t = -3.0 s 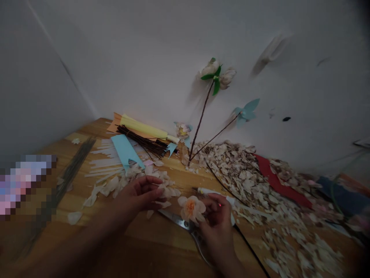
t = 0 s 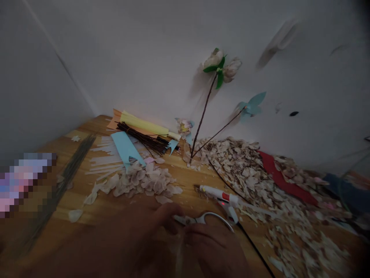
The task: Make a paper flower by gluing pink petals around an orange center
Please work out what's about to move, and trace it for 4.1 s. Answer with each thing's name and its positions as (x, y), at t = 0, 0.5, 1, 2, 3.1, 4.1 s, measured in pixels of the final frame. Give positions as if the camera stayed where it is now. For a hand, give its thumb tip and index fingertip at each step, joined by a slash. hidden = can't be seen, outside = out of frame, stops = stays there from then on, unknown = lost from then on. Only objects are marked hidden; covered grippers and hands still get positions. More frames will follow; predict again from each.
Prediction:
pink paper flower with orange center: hidden hidden hidden (205, 204) (194, 211) (198, 204)
right hand: (196, 245)/(183, 241) (191, 247)/(179, 246) (191, 237)/(182, 236) (200, 215)/(200, 209) (190, 219)/(209, 217) (193, 214)/(207, 212)

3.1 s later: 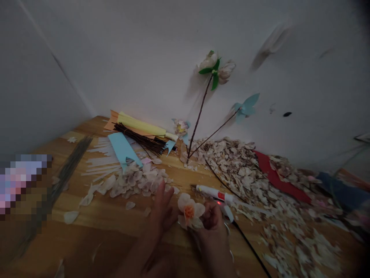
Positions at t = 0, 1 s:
pink paper flower with orange center: (190, 211) (194, 204)
left hand: (178, 207)/(173, 186) (165, 203)/(157, 185)

